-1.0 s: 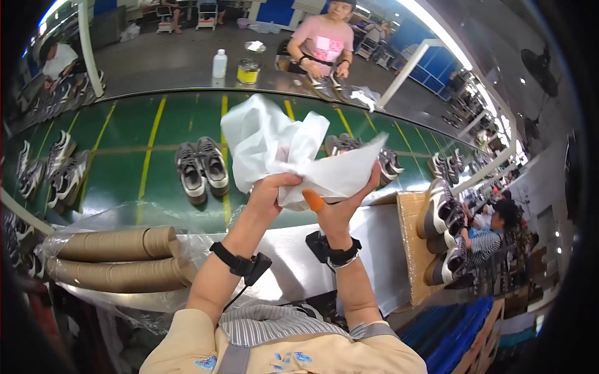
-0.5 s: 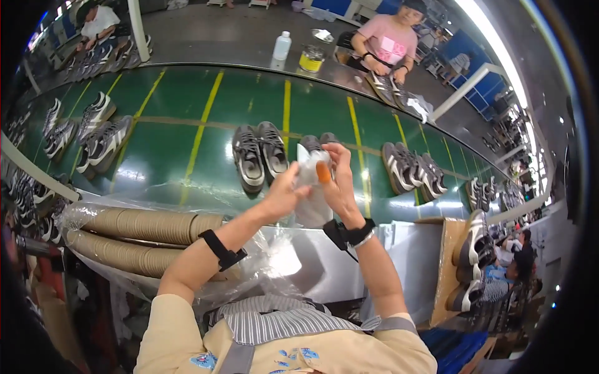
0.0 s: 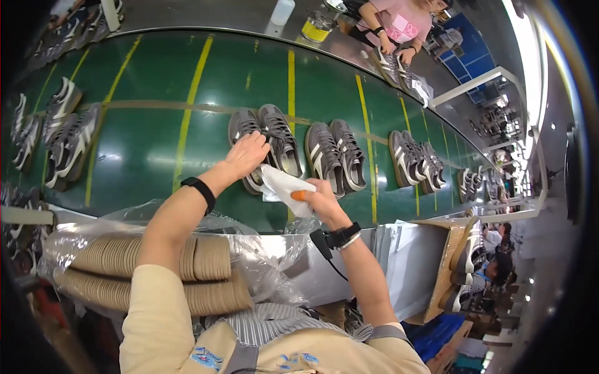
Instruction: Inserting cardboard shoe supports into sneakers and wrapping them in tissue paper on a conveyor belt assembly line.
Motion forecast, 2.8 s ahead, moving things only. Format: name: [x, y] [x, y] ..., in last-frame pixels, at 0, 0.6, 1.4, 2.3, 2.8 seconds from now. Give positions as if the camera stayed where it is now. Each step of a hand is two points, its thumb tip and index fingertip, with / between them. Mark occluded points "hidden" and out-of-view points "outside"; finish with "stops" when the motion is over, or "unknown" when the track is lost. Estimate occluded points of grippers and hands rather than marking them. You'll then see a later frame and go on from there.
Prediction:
tissue-wrapped shoe support: [285, 188] [265, 162] hidden hidden hidden
grey sneaker with white stripes: [247, 148] [250, 148] [261, 151] stops
brown cardboard shoe support: hidden hidden hidden [291, 308] [358, 254]
white tissue paper sheet: hidden hidden hidden [423, 287] [391, 259]
left hand: [258, 157]/[263, 148] [257, 156]/[253, 156] [222, 266]/[223, 253] [287, 319]/[291, 281] [360, 267]/[359, 251]
right hand: [297, 193]/[299, 186] [261, 166]/[275, 153] [272, 250]/[271, 241] [316, 306]/[316, 300] [397, 255]/[398, 247]

